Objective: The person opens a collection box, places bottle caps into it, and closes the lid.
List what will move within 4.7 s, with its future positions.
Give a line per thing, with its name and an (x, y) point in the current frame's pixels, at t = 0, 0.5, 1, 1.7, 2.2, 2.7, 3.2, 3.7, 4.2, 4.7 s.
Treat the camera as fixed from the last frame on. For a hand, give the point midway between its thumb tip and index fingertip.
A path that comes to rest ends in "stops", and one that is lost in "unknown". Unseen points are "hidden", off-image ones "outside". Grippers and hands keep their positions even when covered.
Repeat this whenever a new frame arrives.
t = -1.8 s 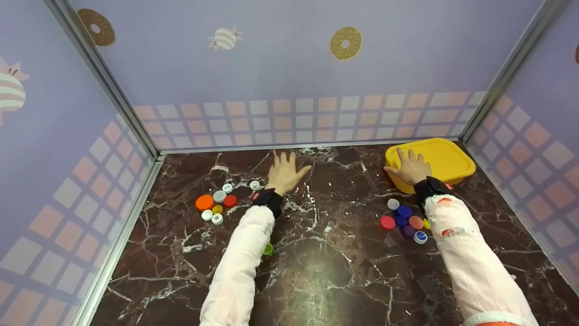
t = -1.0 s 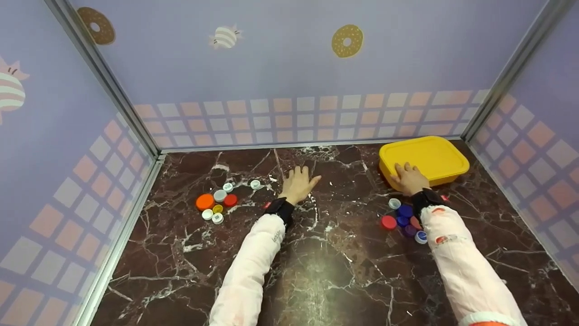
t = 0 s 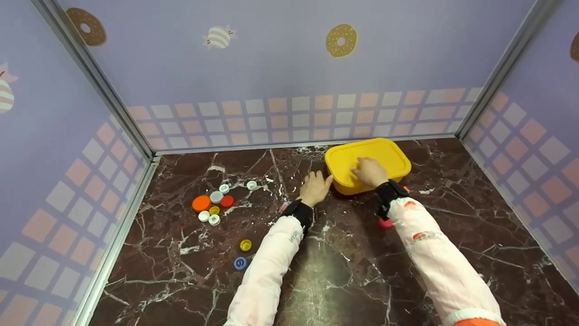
yellow plastic box: (364, 185) (367, 183) (350, 186) (331, 198) (328, 215) (331, 227) (331, 232) (332, 238) stops
yellow plastic lid: (367, 163) (366, 163) (349, 166) (330, 176) (326, 195) (328, 204) (328, 206) (328, 211) stops
left hand: (323, 173) (334, 174) (313, 174) (289, 181) (295, 207) (291, 211) (287, 200) (287, 206) (285, 214) (286, 220)
right hand: (352, 162) (397, 158) (378, 163) (366, 175) (362, 186) (366, 196) (361, 194) (361, 199) (363, 189) (354, 190)

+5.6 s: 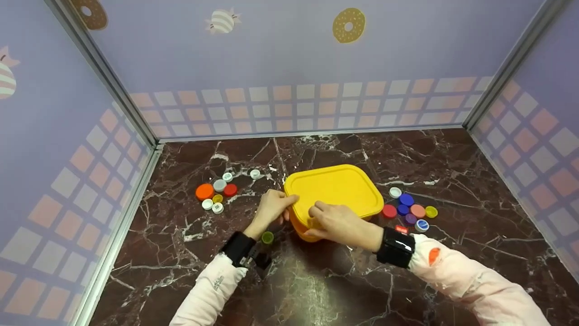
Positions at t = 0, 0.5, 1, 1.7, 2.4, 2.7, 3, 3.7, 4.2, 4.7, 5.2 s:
yellow plastic box: (303, 231) (303, 233) (304, 233) (332, 205) stops
yellow plastic lid: (334, 195) (333, 196) (333, 196) (328, 162) (384, 137) (398, 127) (403, 136) (400, 154) (394, 158) stops
left hand: (292, 200) (291, 202) (291, 198) (277, 186) (275, 187) (274, 186) (271, 183) (266, 186) (269, 187) stops
right hand: (309, 223) (306, 224) (307, 219) (334, 169) (408, 104) (432, 104) (441, 127) (433, 164) (431, 167) (414, 165) (391, 183)

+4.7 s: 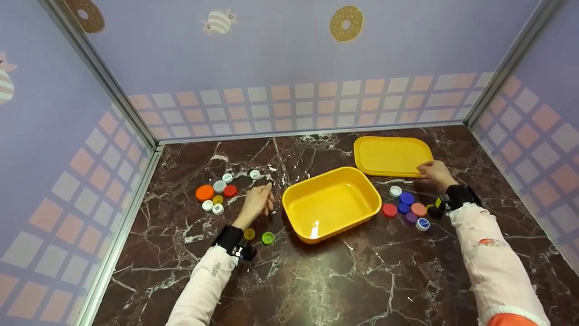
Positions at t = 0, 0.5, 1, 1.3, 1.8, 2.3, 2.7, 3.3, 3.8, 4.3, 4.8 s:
white bottle cap: (395, 191) (395, 191) (395, 191) (395, 190) (392, 183) (366, 170) (351, 176) (350, 183) (348, 187) stops
left hand: (269, 188) (269, 190) (268, 191) (268, 191) (268, 192) (265, 188) (260, 190) (252, 194) stops
right hand: (414, 163) (391, 182) (387, 185) (387, 186) (384, 180) (360, 168) (344, 174) (345, 183) (346, 183) (347, 182) (339, 182)

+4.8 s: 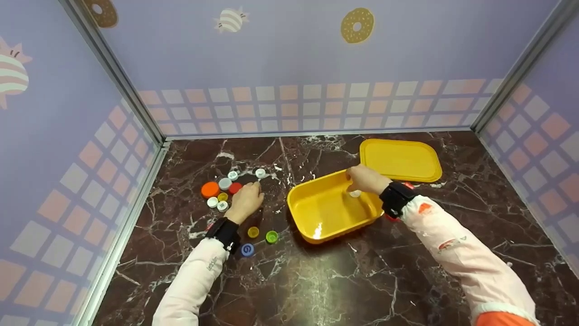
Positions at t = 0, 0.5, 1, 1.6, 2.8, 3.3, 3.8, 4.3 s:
left hand: (257, 190) (250, 188) (256, 200) (258, 226) (257, 223) (270, 198) (301, 190) (305, 194)
right hand: (344, 183) (344, 186) (350, 184) (361, 177) (388, 180) (388, 184) (392, 187) (394, 190)

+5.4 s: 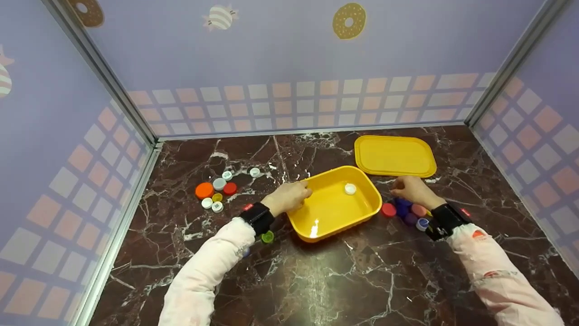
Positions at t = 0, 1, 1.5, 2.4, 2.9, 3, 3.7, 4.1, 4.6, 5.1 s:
red bottle cap: (388, 209) (388, 209) (387, 210) (389, 178) (365, 174) (359, 175) (321, 203) (312, 217) (306, 228) (307, 227)
left hand: (299, 198) (296, 192) (291, 181) (269, 177) (264, 182) (263, 185) (255, 193) (254, 194) (258, 194) (267, 209)
right hand: (388, 189) (380, 201) (380, 206) (383, 177) (359, 173) (353, 175) (316, 203) (308, 217) (303, 221) (308, 212)

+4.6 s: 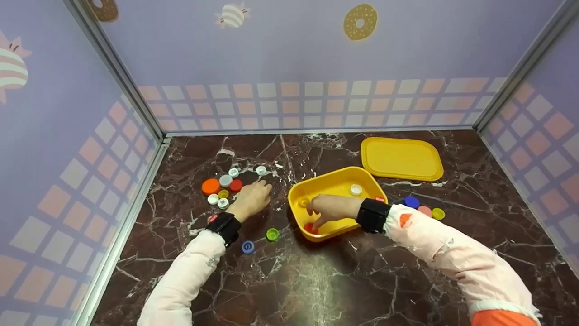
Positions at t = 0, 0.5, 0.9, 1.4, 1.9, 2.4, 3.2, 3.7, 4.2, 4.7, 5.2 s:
green bottle cap: (272, 235) (272, 235) (272, 235) (273, 233) (273, 232) (269, 216) (283, 185) (311, 184) (330, 199) hidden hidden
left hand: (264, 192) (272, 207) (274, 225) (276, 234) (273, 230) (267, 213) (282, 184) (309, 184) (324, 198) (328, 212) (324, 216)
right hand: (309, 220) (314, 211) (325, 199) (345, 186) (368, 182) (385, 180) (403, 188) (408, 192) stops

